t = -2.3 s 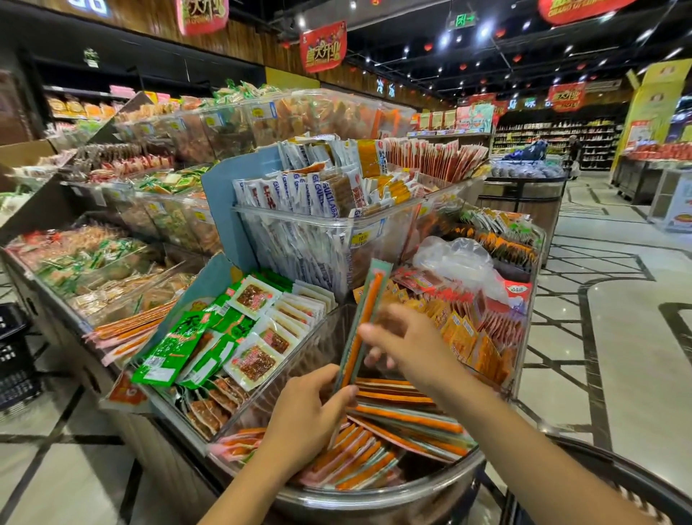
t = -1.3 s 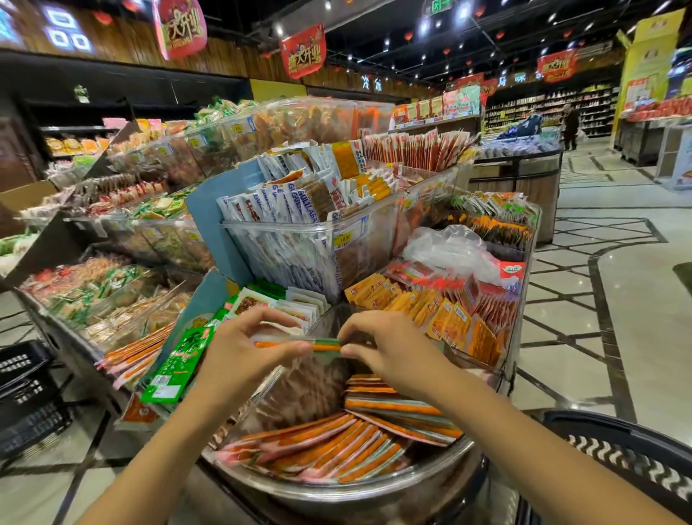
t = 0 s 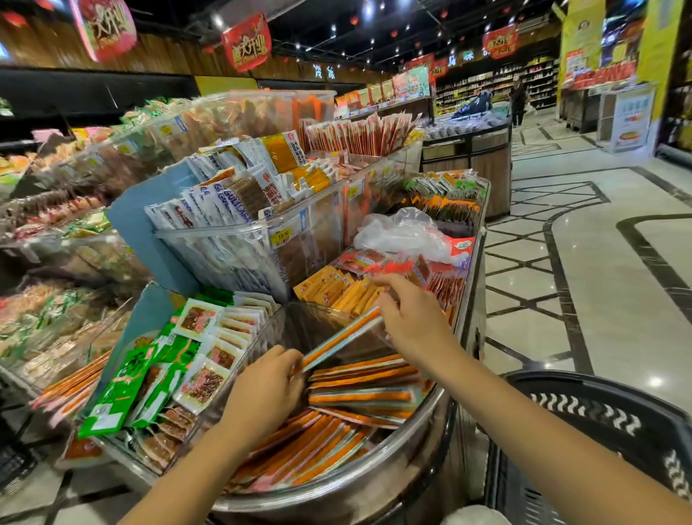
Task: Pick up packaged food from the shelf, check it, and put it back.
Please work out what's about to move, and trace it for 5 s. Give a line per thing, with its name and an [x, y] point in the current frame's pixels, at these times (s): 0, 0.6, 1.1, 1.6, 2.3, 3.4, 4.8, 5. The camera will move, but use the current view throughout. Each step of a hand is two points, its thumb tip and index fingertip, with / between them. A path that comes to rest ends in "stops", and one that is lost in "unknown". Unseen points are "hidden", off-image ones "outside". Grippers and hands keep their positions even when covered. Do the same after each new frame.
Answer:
orange snack stick in teal wrapper: [346, 337] [373, 359] hidden hidden hidden hidden hidden hidden
orange snack stick in pink wrapper: hidden hidden hidden [246, 461] [245, 409] [280, 383] [293, 325] [290, 343]
left hand: [305, 368]/[307, 361] [337, 364]/[340, 363] [269, 350]/[275, 342] [231, 364]/[232, 348] [232, 359]/[232, 343] [276, 287]/[273, 287] [302, 375]/[304, 377] [276, 366]/[280, 361]
right hand: [382, 290]/[368, 279] [392, 351]/[405, 338] [334, 350]/[341, 344] [250, 458]/[237, 443] [226, 413]/[245, 399] [277, 276]/[281, 294] [297, 344]/[277, 337] [293, 349]/[278, 338]

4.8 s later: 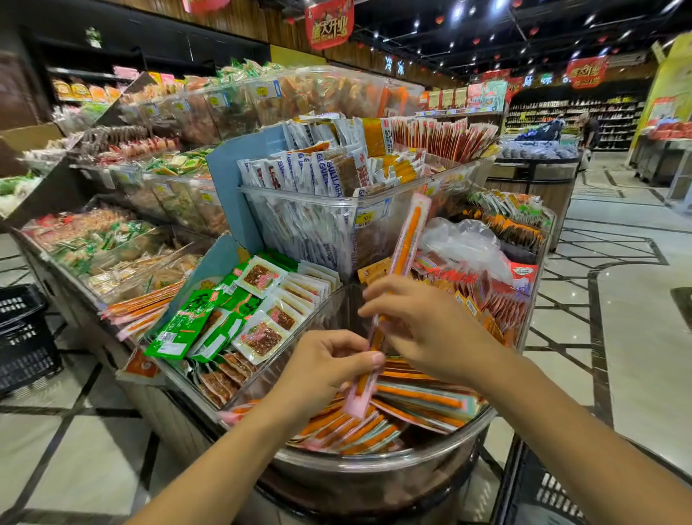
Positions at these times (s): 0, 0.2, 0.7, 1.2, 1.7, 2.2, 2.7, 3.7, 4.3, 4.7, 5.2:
orange snack stick in pink wrapper: [387, 305] [380, 321] [357, 306] [378, 322] [398, 332] [443, 305] [447, 354] [392, 368] stops
orange snack stick in pink wrapper: hidden hidden hidden hidden hidden hidden hidden hidden hidden [294, 417] [305, 426]
left hand: [379, 355]/[380, 357] [357, 339]/[360, 336] [328, 246]/[331, 252] [375, 269]/[368, 271] [412, 322]/[389, 300] [389, 328]/[392, 317] [397, 357]/[393, 353] [328, 313]/[337, 301] [284, 325]/[287, 309] stops
right hand: [379, 324]/[361, 313] [372, 328]/[359, 313] [358, 283]/[356, 293] [371, 250]/[371, 264] [421, 242]/[412, 248] [441, 294]/[442, 285] [459, 347]/[460, 341] [386, 351]/[390, 339] [285, 405]/[272, 384] [291, 403]/[269, 396] [288, 422]/[285, 412]

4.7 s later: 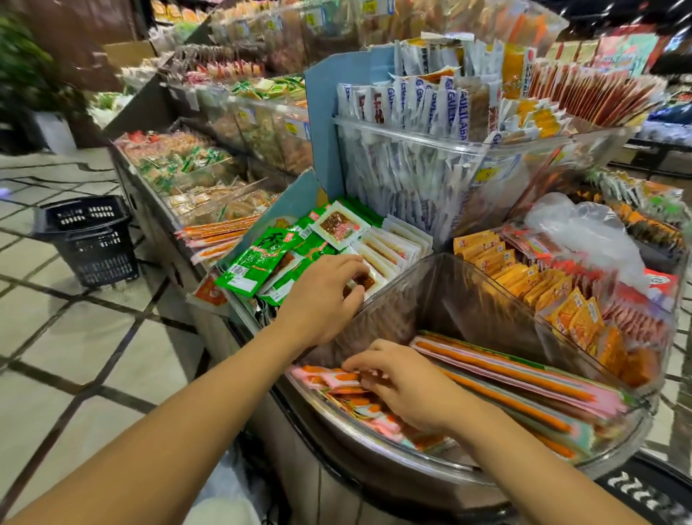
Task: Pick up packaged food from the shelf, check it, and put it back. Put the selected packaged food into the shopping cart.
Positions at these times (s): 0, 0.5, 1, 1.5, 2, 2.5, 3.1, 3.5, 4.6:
orange snack stick in pink wrapper: [362, 388] [374, 403] [444, 331] [549, 352] [560, 374] [568, 368] outside outside outside
left hand: [361, 286]/[367, 269] [360, 286]/[367, 270] [361, 284]/[370, 267] [465, 237]/[470, 236] [539, 246]/[545, 243] [542, 239]/[546, 234] [577, 220]/[599, 206] [612, 215]/[607, 199] outside
right hand: [361, 372]/[337, 358] [357, 393]/[355, 381] [437, 296]/[450, 296] [552, 238]/[537, 270] [560, 237]/[542, 259] [574, 244]/[545, 250] [630, 232]/[610, 219] [631, 246]/[627, 220] outside

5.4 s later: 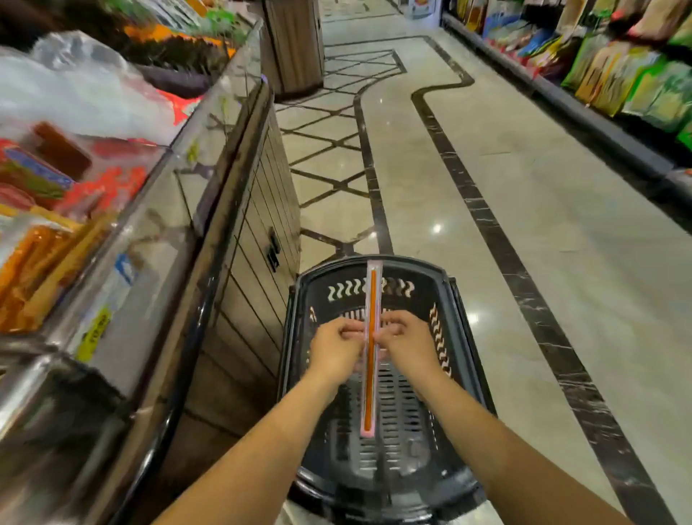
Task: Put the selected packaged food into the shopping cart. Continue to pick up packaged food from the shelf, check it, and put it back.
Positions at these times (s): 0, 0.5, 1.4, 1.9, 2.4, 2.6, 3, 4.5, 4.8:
orange snack stick in pink wrapper: [371, 346] [374, 392] [372, 403] [367, 427] hidden hidden hidden hidden hidden
left hand: [359, 339]/[369, 331] [377, 392]/[380, 390] [373, 397]/[379, 390] [339, 360]/[327, 337] [58, 356]/[50, 245] unknown
right hand: [376, 334]/[373, 319] [376, 387]/[368, 383] [374, 398]/[369, 393] [366, 363]/[369, 346] [159, 322]/[194, 232] outside unknown

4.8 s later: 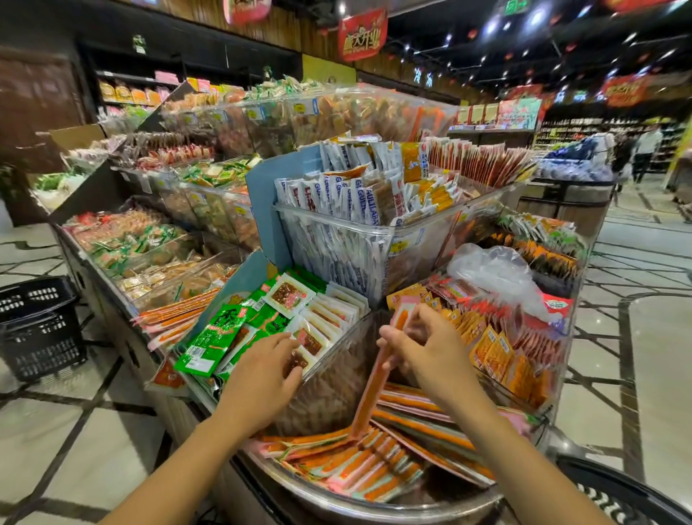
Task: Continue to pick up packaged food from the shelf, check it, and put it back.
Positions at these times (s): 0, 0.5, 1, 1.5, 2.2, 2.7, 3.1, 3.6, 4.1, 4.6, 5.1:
orange snack stick in pink wrapper: [382, 368] [390, 364] [404, 353] [411, 330] [365, 365] [417, 381] [471, 343] [483, 384] [464, 400] [441, 398] [441, 398]
left hand: [305, 363]/[302, 344] [408, 315]/[414, 313] [407, 300]/[412, 299] [379, 316]/[381, 308] [334, 310]/[337, 313] [415, 354]/[413, 346] [422, 379]/[423, 357] [412, 384]/[412, 379] [394, 375]/[402, 365] [330, 345]/[331, 335] [330, 345]/[331, 335]
right hand: [384, 329]/[402, 337] [414, 299]/[415, 307] [422, 314]/[415, 312] [394, 359]/[401, 371] [409, 324]/[406, 341] [408, 304]/[406, 307] [479, 299]/[482, 297] [474, 378]/[477, 373] [478, 394]/[481, 393] [346, 419]/[335, 411] [315, 448]/[302, 436]

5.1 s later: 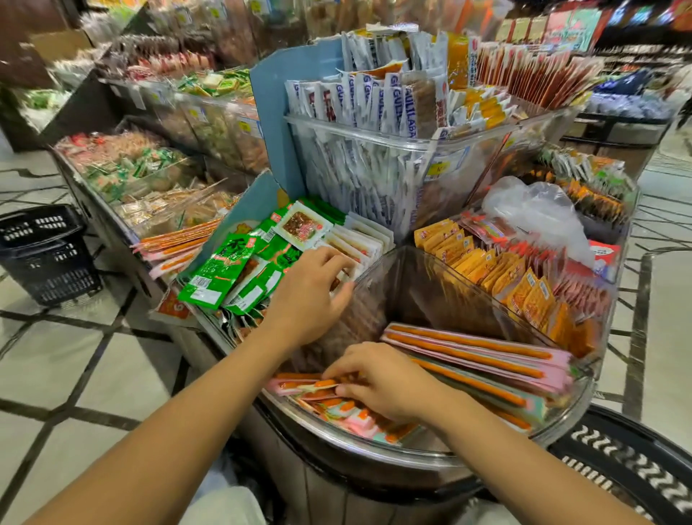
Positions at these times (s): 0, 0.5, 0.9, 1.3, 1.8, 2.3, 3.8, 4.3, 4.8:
orange snack stick in yellow wrapper: hidden [359, 377] [408, 323] [431, 320] [447, 291] [446, 292] [455, 286] [464, 302] [479, 330]
left hand: [351, 280]/[350, 271] [351, 281]/[351, 270] [352, 280]/[355, 270] [351, 282]/[354, 270] [421, 327]/[434, 330] [427, 328]/[440, 334] [420, 345]/[430, 341] [415, 330]/[411, 319] [426, 325]/[428, 324]
right hand: [332, 386]/[318, 373] [333, 389]/[343, 364] [396, 296]/[412, 312] [462, 248]/[453, 264] [515, 225]/[476, 238] [447, 275]/[446, 280] [480, 244]/[484, 255] [541, 266]/[521, 300] [516, 342]/[535, 331]

